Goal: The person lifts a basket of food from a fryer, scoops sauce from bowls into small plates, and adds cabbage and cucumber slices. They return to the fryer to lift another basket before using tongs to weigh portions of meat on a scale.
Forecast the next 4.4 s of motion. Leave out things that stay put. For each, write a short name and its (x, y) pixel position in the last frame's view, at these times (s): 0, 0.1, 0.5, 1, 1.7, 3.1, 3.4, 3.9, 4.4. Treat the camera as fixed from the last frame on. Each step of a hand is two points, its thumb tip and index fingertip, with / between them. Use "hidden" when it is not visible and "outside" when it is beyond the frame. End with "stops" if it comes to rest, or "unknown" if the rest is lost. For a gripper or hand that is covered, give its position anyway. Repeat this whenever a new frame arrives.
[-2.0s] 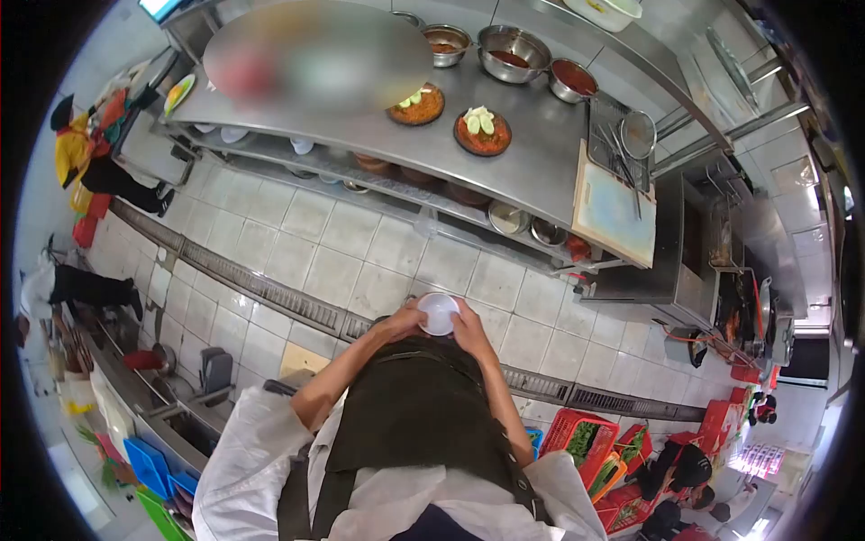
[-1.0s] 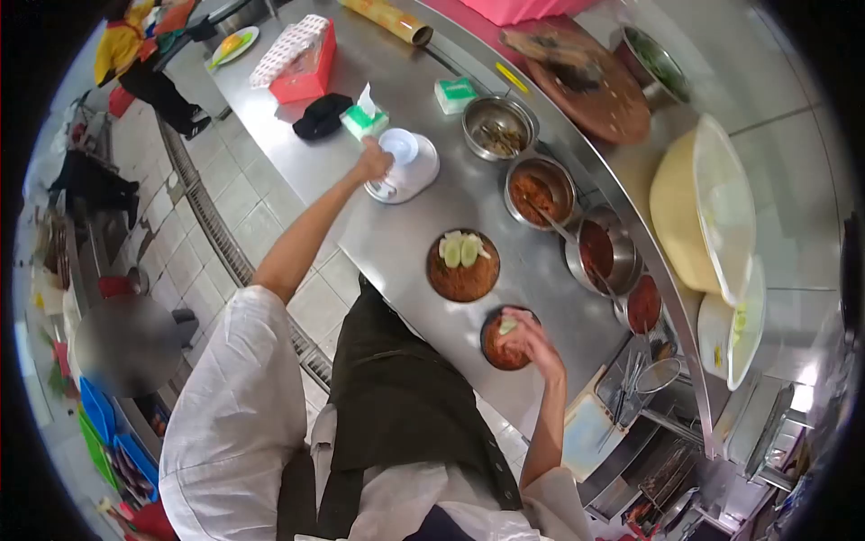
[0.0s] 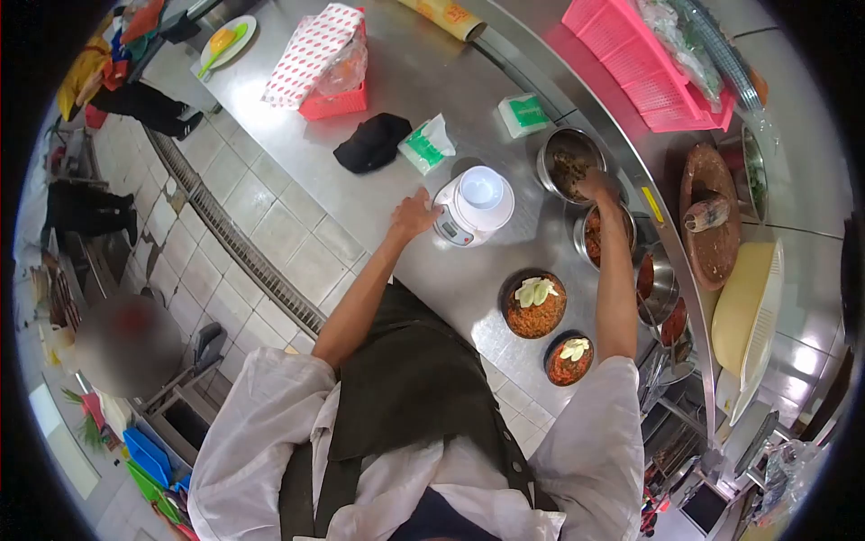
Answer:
metal tongs: hidden hidden hidden (596, 167) (505, 219) (597, 171) (583, 177) (514, 213) (579, 192)
left hand: (443, 208)/(426, 195) (457, 200)/(439, 171) (484, 201)/(480, 160) (315, 294)/(306, 291) (317, 356)/(305, 351) (287, 321)/(273, 317) (283, 299)/(271, 293) (293, 289)/(279, 279) (295, 307)/(281, 297)
right hand: (582, 183)/(589, 177) (590, 180)/(596, 171) (562, 169)/(571, 166) (598, 178)/(600, 179) (511, 238)/(517, 223) (595, 180)/(601, 185) (586, 200)/(590, 197) (516, 234)/(525, 220) (576, 205)/(585, 203)

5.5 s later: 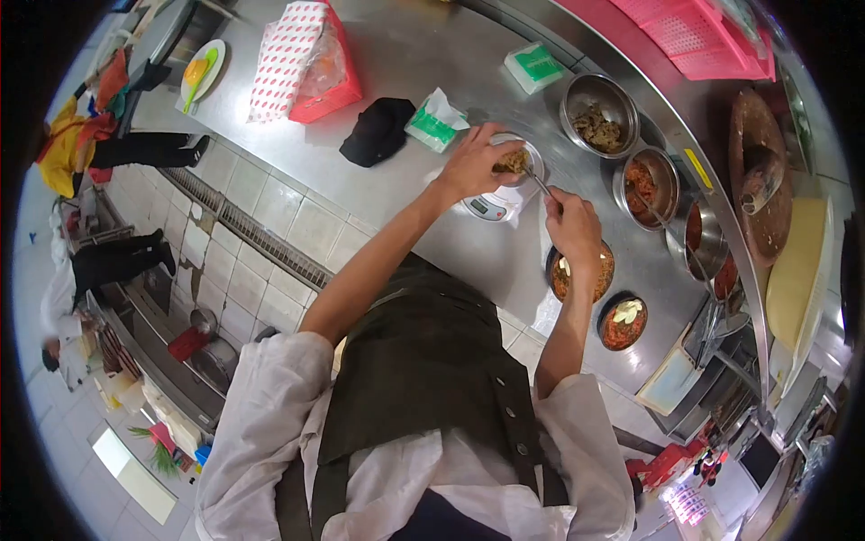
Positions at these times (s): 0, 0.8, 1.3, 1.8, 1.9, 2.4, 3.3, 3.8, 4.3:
metal tongs: (541, 184) (572, 176) (569, 178) (591, 171) (589, 172) (593, 169) (615, 167) (560, 164) (579, 164)
small shred of brown meat: hidden (541, 138) (541, 142) (564, 137) (562, 137) (574, 132) hidden hidden hidden
left hand: (511, 174)/(514, 154) (537, 170)/(533, 152) (540, 166)/(531, 145) (506, 163)/(502, 151) (516, 163)/(510, 146) (513, 163)/(519, 154) (518, 169)/(527, 171) (416, 184)/(426, 177) (341, 304)/(334, 294)
right hand: (551, 201)/(553, 190) (586, 203)/(587, 188) (581, 203)/(582, 189) (600, 197)/(599, 181) (599, 199)/(599, 182) (603, 195)/(604, 182) (612, 173)/(620, 172) (545, 178)/(558, 183) (554, 175)/(563, 180)

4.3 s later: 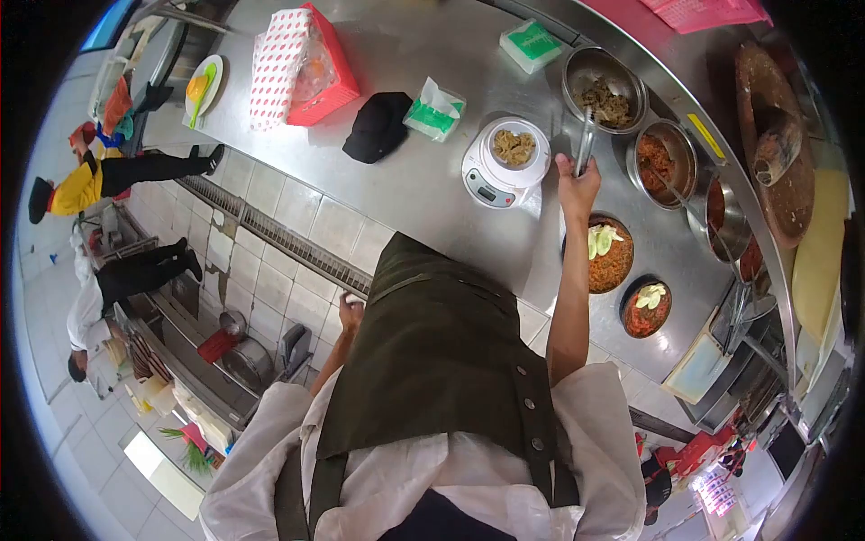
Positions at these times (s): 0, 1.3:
metal tongs: (585, 142) (545, 137)
right hand: (560, 155)/(570, 160) (534, 155)/(551, 161)

